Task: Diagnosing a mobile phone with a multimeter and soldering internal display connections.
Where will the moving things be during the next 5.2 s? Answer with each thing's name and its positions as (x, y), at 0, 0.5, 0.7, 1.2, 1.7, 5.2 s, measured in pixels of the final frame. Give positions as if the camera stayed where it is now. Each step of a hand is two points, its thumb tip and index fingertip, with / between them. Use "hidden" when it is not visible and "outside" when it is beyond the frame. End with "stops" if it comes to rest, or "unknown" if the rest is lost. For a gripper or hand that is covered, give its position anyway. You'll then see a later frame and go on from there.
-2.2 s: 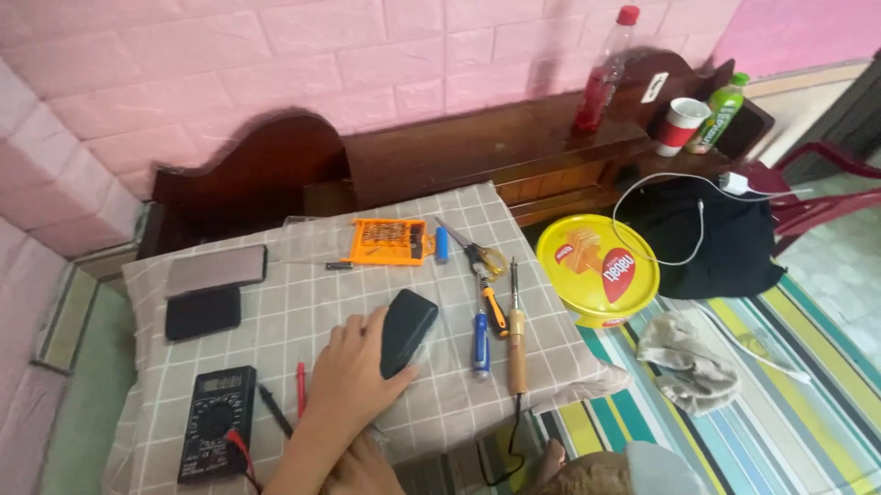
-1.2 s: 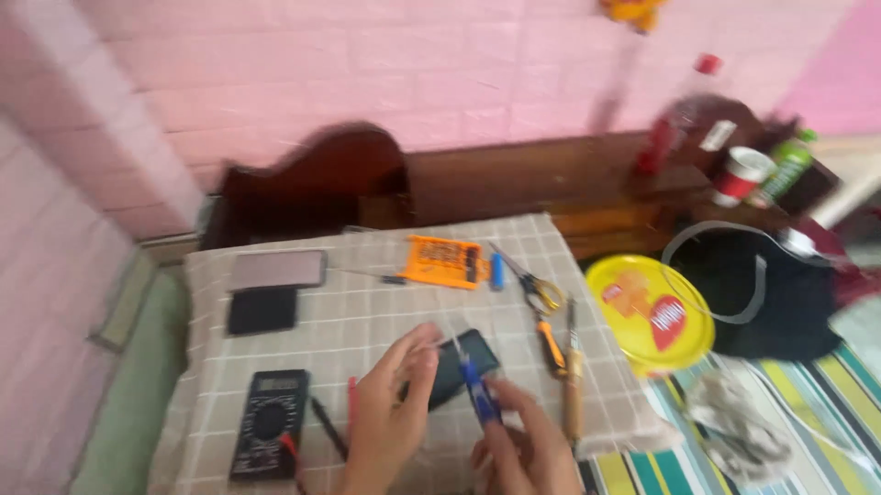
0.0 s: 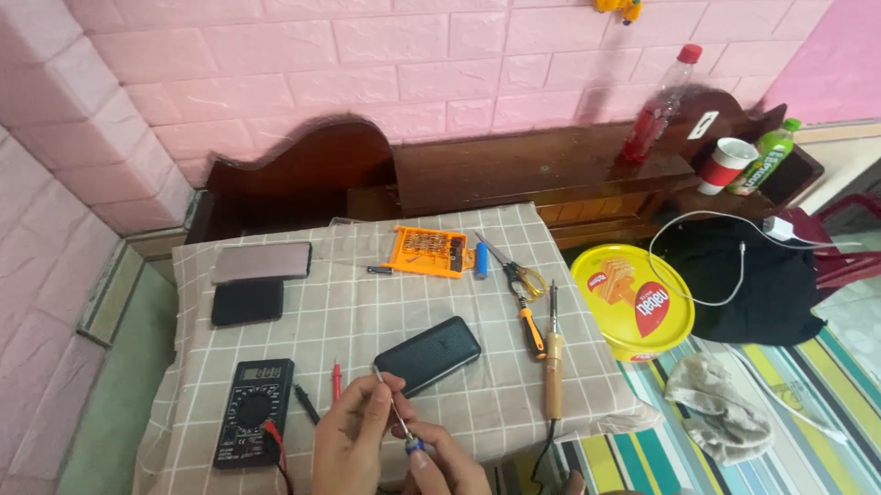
blue-handled screwdriver: (414, 445) (476, 373) (495, 349) stops
orange and black precision screwdriver: (530, 327) (530, 327) (524, 314) (464, 352) (463, 398) hidden
left hand: (382, 385)/(404, 387) (418, 402)/(422, 377) (415, 405)/(420, 378) (418, 345)/(427, 333) (387, 317)/(405, 323) (420, 243)/(421, 246)
right hand: (419, 446)/(397, 429) (493, 361)/(494, 330) (512, 332)/(514, 318) (473, 356)/(468, 333) (456, 400)/(444, 379) unknown

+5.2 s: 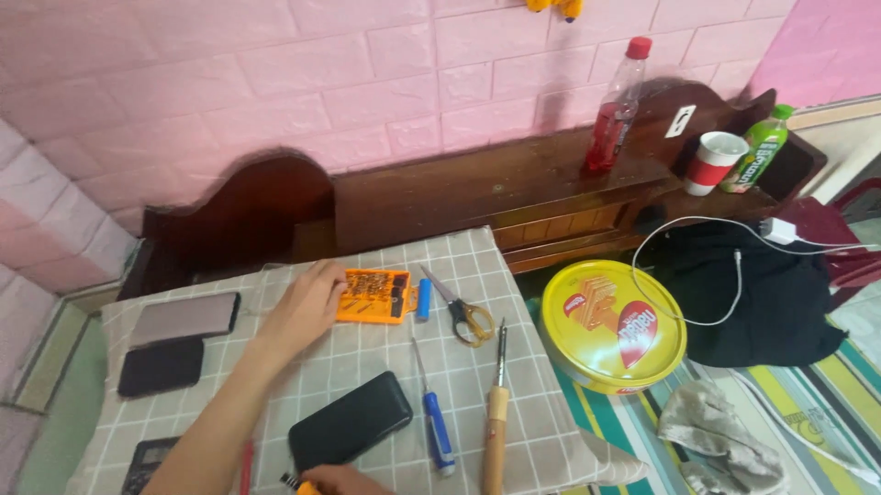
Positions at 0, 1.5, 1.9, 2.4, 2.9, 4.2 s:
left hand: (346, 291)/(350, 293) (263, 438)/(293, 452) outside/(287, 494) outside outside/(309, 469) (314, 474)/(312, 418)

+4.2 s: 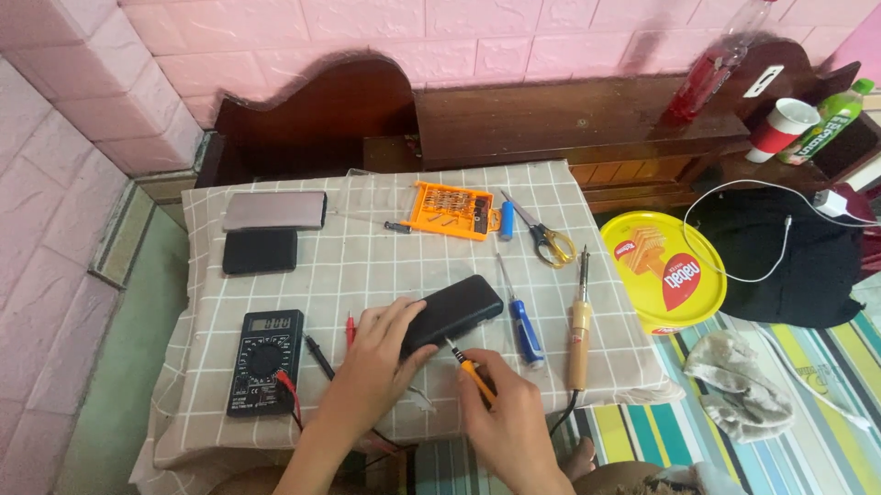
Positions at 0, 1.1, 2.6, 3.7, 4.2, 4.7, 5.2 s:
black rounded phone-like power bank: (449, 313) (432, 299) (423, 298) (428, 302) (430, 301) (428, 309) (432, 317)
orange and black precision screwdriver: (476, 378) (497, 370) (477, 371) (470, 365) (475, 371) (484, 373) (479, 367)
left hand: (434, 347)/(424, 304) (429, 327)/(449, 288) (452, 330)/(447, 282) (453, 334)/(448, 285) (452, 333)/(449, 287) (461, 336)/(438, 286) (438, 340)/(418, 293)
right hand: (463, 375)/(461, 358) (486, 370)/(487, 350) (469, 371)/(471, 352) (477, 369)/(469, 356) (473, 370)/(470, 354) (476, 368)/(476, 354) (473, 362)/(472, 347)

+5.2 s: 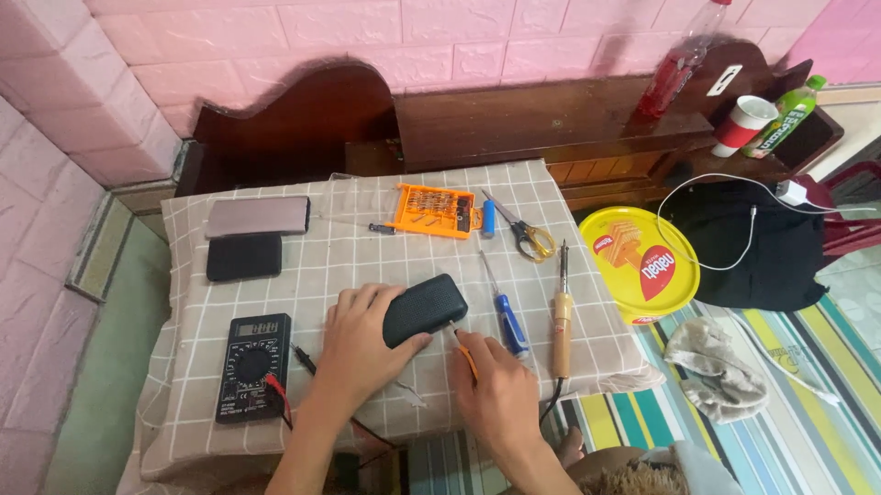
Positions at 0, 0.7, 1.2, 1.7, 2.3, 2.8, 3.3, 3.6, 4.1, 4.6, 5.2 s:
orange and black precision screwdriver: (468, 359) (457, 364) (460, 361) (442, 367) (447, 375) (437, 380) (431, 384) (440, 383) (476, 380) (473, 369) (474, 370)
left hand: (426, 335)/(406, 291) (419, 342)/(404, 293) (418, 341)/(406, 293) (407, 351)/(397, 293) (402, 360)/(395, 294) (399, 358)/(391, 303) (400, 358)/(393, 303) (412, 357)/(388, 307) (430, 366)/(405, 316) (431, 357)/(426, 309) (429, 357)/(425, 308)
right hand: (461, 354)/(460, 340) (451, 362)/(448, 344) (448, 357)/(447, 347) (442, 368)/(436, 349) (434, 370)/(430, 355) (420, 376)/(419, 360) (418, 381)/(411, 367) (426, 379)/(424, 368) (463, 380)/(464, 361) (461, 369)/(464, 348) (460, 367)/(462, 358)

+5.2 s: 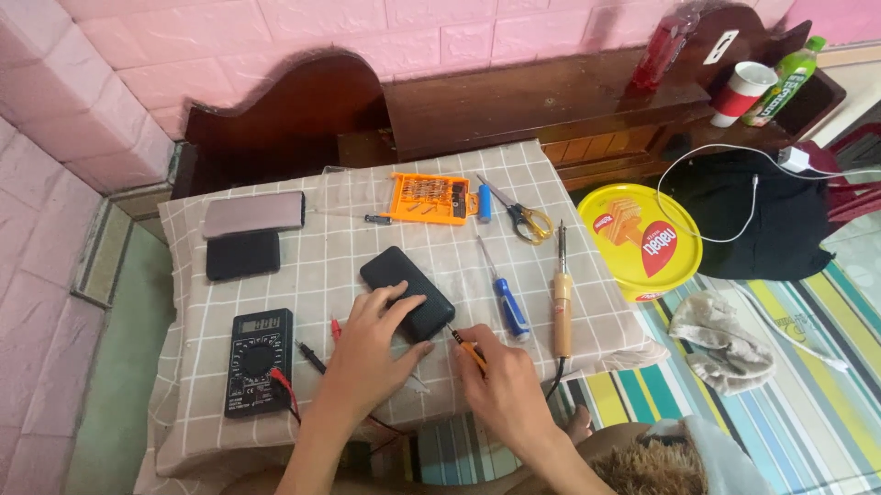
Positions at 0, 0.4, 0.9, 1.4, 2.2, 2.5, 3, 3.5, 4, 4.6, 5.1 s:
black rounded phone-like power bank: (407, 292) (407, 292) (408, 292) (407, 292) (416, 296) (416, 298) (418, 301) stops
left hand: (428, 345)/(422, 296) (421, 346)/(421, 298) (421, 346)/(421, 297) (421, 346)/(420, 297) (410, 322)/(444, 291) (414, 327)/(443, 292) (414, 329)/(443, 291) (411, 328)/(443, 289) (425, 339)/(441, 286) (456, 328)/(425, 279) (452, 329)/(423, 278)
right hand: (459, 353)/(461, 344) (458, 358)/(453, 339) (455, 361)/(450, 343) (453, 361)/(447, 347) (457, 352)/(449, 341) (450, 357)/(444, 348) (459, 360)/(454, 348) (458, 357)/(452, 344) (458, 345)/(456, 351) (474, 348)/(471, 335) (474, 351)/(467, 332)

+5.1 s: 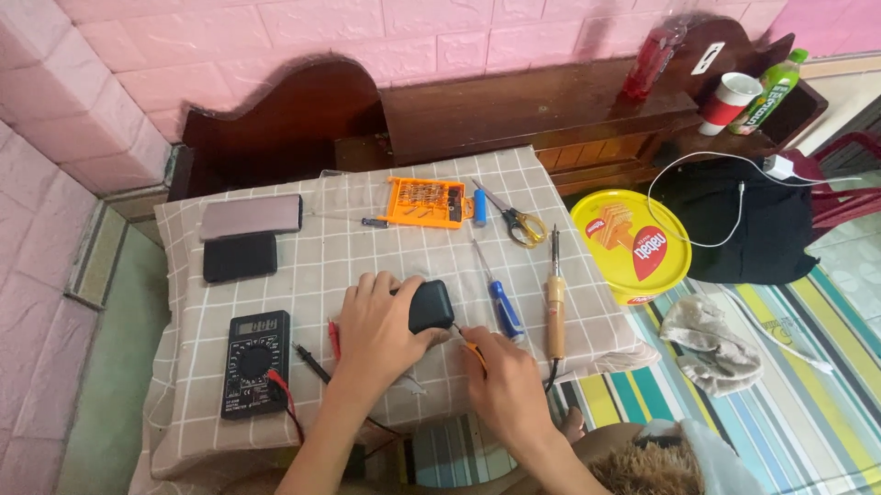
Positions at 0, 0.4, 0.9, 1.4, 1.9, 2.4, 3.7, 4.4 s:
orange and black precision screwdriver: (475, 352) (475, 353) (467, 355) (461, 359) (460, 358) (462, 351) (444, 364) (431, 362)
left hand: (447, 331)/(419, 281) (440, 335)/(416, 277) (432, 334)/(411, 285) (420, 339)/(402, 288) (421, 338)/(399, 289) (420, 339)/(398, 290) (416, 338)/(399, 289) (401, 351)/(383, 297)
right hand: (469, 352)/(462, 334) (461, 346)/(461, 340) (456, 351)/(455, 337) (450, 356)/(449, 338) (453, 356)/(448, 337) (448, 346)/(447, 353) (432, 360)/(429, 357) (429, 368)/(423, 348)

